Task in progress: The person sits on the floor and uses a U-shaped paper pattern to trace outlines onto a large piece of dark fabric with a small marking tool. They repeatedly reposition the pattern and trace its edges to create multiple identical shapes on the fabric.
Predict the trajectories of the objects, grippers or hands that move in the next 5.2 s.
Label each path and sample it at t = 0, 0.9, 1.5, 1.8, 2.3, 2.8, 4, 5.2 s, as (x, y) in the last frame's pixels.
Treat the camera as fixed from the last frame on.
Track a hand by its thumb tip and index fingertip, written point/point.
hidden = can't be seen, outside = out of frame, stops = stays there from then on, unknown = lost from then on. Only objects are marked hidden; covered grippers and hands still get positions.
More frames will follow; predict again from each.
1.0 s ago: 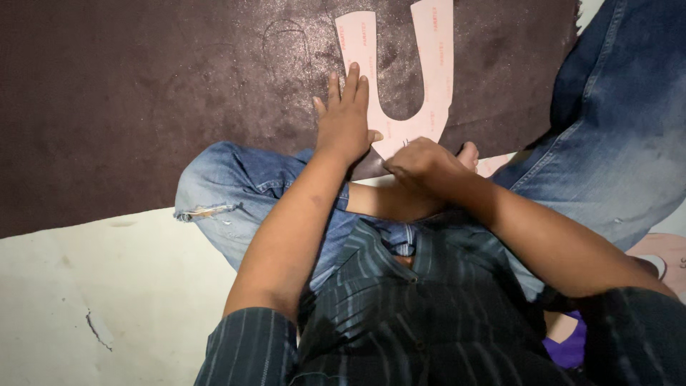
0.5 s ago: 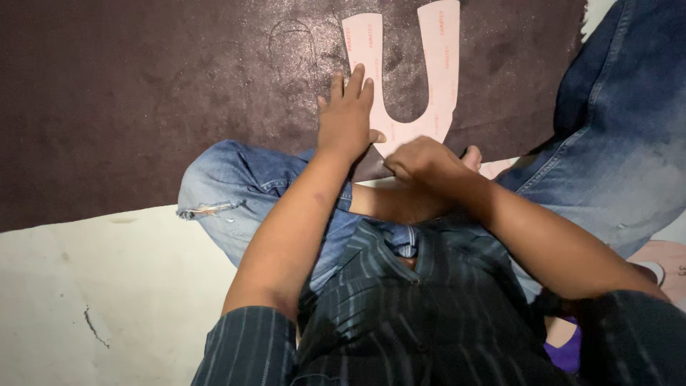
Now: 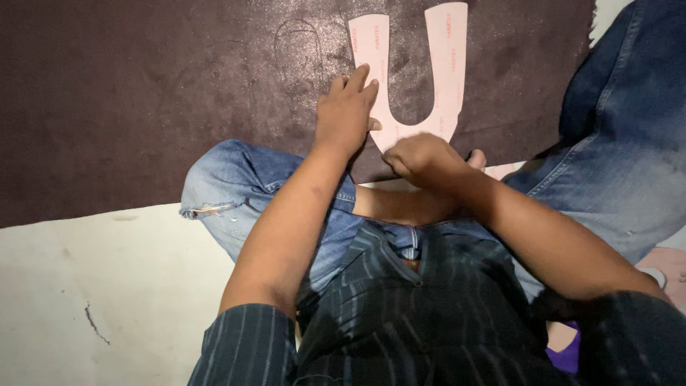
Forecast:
small thin marking tool: (386, 158) (398, 126) (373, 137) (377, 141) (369, 131) (365, 120) (414, 140) (428, 115)
left hand: (375, 130)/(376, 83) (412, 156)/(406, 140) (419, 182)/(419, 176) (422, 183)/(422, 177) (425, 174)/(422, 174) (420, 174)/(417, 173) (385, 137)/(391, 130) (402, 142)/(375, 117)
right hand: (394, 165)/(394, 162) (412, 137)/(405, 130) (379, 139)/(377, 138) (390, 147)/(390, 148) (380, 140)/(373, 136) (371, 125)/(367, 124) (426, 133)/(417, 131) (428, 118)/(424, 111)

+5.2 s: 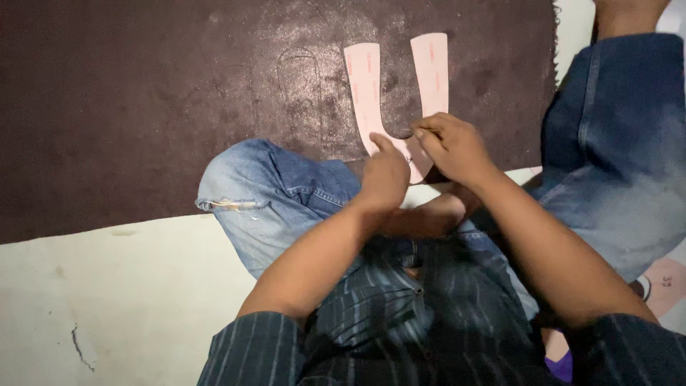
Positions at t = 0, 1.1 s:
small thin marking tool: (419, 131) (353, 74)
right hand: (420, 134)/(415, 128) (358, 74)/(357, 80)

